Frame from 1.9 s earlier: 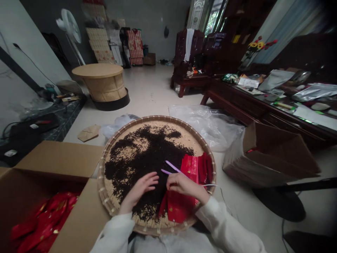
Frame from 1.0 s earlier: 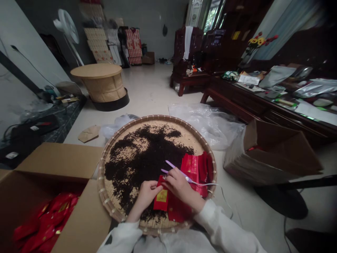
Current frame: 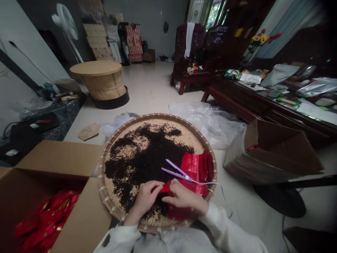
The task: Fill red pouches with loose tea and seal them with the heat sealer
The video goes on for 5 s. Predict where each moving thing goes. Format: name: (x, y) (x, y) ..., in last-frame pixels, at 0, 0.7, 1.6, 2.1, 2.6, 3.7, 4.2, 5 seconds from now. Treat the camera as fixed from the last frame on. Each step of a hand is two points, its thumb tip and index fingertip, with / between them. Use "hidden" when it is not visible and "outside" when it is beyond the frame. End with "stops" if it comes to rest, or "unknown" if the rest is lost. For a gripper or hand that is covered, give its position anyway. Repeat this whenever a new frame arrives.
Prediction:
red pouch with gold label: (165, 190) (159, 190) (140, 188) (141, 186) (145, 186) (159, 181) (162, 182) (162, 183)
handful of loose tea: hidden hidden hidden hidden (157, 161) (160, 165) (161, 167) (157, 174)
left hand: (161, 185)/(165, 187) (163, 187)/(167, 183) (134, 175)/(141, 175) (136, 174)/(143, 172) (144, 177)/(148, 172) (154, 182)/(160, 177) (158, 180)/(160, 180) (158, 182)/(160, 181)
right hand: (162, 199)/(165, 200) (159, 197)/(165, 204) (140, 182)/(132, 171) (136, 179)/(136, 177) (158, 149)/(155, 154) (163, 152)/(159, 157) (163, 152)/(159, 159) (164, 178)/(155, 179)

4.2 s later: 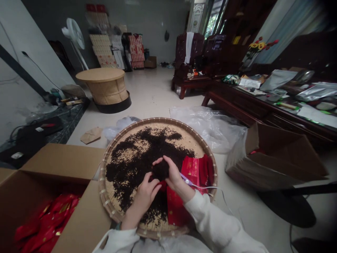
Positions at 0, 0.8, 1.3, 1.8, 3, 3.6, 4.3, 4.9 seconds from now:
red pouch with gold label: (162, 186) (162, 186) (160, 188) (158, 184) (164, 184) (161, 185) (160, 196) (158, 190)
handful of loose tea: (161, 170) (157, 177) hidden hidden hidden hidden hidden hidden
left hand: (158, 183)/(160, 183) (158, 185)/(160, 185) (165, 192)/(155, 172) (161, 188)/(154, 171) (167, 199)/(165, 190) (167, 191)/(164, 183) (162, 183)/(161, 182) (154, 177)/(152, 180)
right hand: (163, 155)/(159, 162) (163, 181)/(155, 182) (163, 183)/(155, 184) (158, 190)/(154, 187) (161, 167)/(168, 174) (160, 185)/(159, 188) (161, 185)/(163, 186) (157, 177)/(162, 171)

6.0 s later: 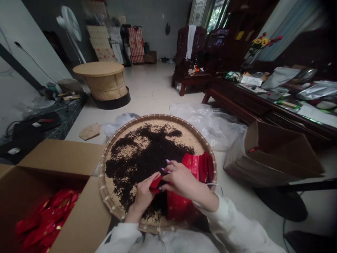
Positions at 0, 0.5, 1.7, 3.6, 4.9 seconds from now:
red pouch with gold label: (156, 185) (157, 182) (155, 182) (158, 193) (158, 194)
purple heat sealer: (170, 164) (170, 164) (170, 164) (164, 175) (164, 176)
left hand: (157, 183)/(160, 173) (154, 182)/(159, 168) (163, 185)/(157, 173) (166, 181)/(164, 181) (156, 172)/(157, 172)
right hand: (160, 188)/(163, 183) (162, 180)/(162, 178) (157, 180)/(159, 175) (159, 177)/(155, 174) (157, 178)/(156, 177)

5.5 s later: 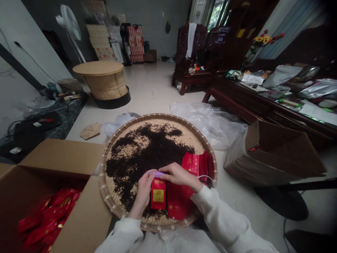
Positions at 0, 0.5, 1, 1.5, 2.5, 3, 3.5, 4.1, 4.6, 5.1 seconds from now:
red pouch with gold label: (158, 193) (158, 193) (158, 193) (158, 192) (159, 192) (157, 187) (126, 179) hidden hidden hidden
red pouch with gold label: hidden hidden hidden hidden hidden hidden hidden (174, 198) (158, 189) (158, 193)
purple heat sealer: (164, 175) (164, 175) (164, 175) (164, 174) (174, 167) stops
left hand: (156, 172)/(157, 172) (155, 172)/(157, 172) (156, 172)/(157, 172) (156, 173)/(157, 170) (167, 183)/(164, 180) (155, 172)/(165, 178) (113, 171)/(130, 170) (146, 174)/(150, 166) (163, 182)/(162, 183) (164, 182)/(163, 184)
right hand: (157, 177)/(156, 176) (157, 178)/(156, 177) (157, 178)/(156, 177) (158, 176)/(155, 175) (156, 173)/(161, 178) (160, 167)/(162, 171) (162, 167)/(167, 175) (173, 183)/(169, 186) (168, 172)/(160, 168) (160, 178)/(161, 178)

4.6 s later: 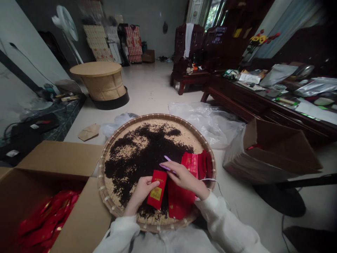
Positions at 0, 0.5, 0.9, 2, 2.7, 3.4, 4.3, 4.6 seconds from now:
red pouch with gold label: (157, 189) (157, 193) (161, 193) (159, 188) (159, 187) (156, 190) (141, 193) (139, 192)
left hand: (162, 183)/(161, 183) (163, 182)/(161, 184) (159, 180)/(161, 182) (153, 185)/(158, 181) (153, 184)/(159, 181) (157, 186)/(161, 180) (133, 182)/(140, 181) (130, 183)/(138, 181)
right hand: (167, 172)/(158, 168) (159, 178)/(160, 178) (161, 182)/(161, 187) (157, 191)/(160, 194) (156, 196)/(157, 195) (155, 197)/(161, 204) (136, 167)/(140, 148) (132, 179)/(128, 171)

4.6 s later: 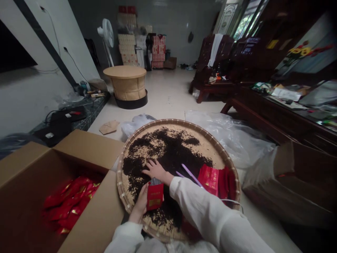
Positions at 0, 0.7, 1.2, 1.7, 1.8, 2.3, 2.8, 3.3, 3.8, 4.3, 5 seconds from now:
red pouch with gold label: (155, 195) (161, 179) (163, 175) (164, 180) (164, 182) (167, 184) (170, 181) (169, 184) (173, 189) (169, 186) (173, 195)
handful of loose tea: hidden (176, 164) (174, 165) (168, 172) hidden hidden hidden hidden hidden hidden hidden
left hand: (148, 184)/(153, 183) (158, 175)/(159, 171) (165, 173)/(163, 168) (161, 176)/(161, 167) (161, 177)/(162, 169) (160, 180)/(165, 169) (172, 193)/(171, 187) (175, 193)/(172, 184) (175, 202)/(175, 186) (175, 193)/(173, 185) (172, 185)/(173, 188)
right hand: (146, 180)/(143, 171) (176, 153)/(174, 154) (185, 153)/(172, 157) (168, 174)/(163, 169) (165, 182)/(162, 172) (166, 193)/(165, 183) (170, 174)/(172, 181) (172, 184)/(174, 187) (174, 179)/(177, 185) (173, 189)/(170, 192) (173, 186)/(172, 186)

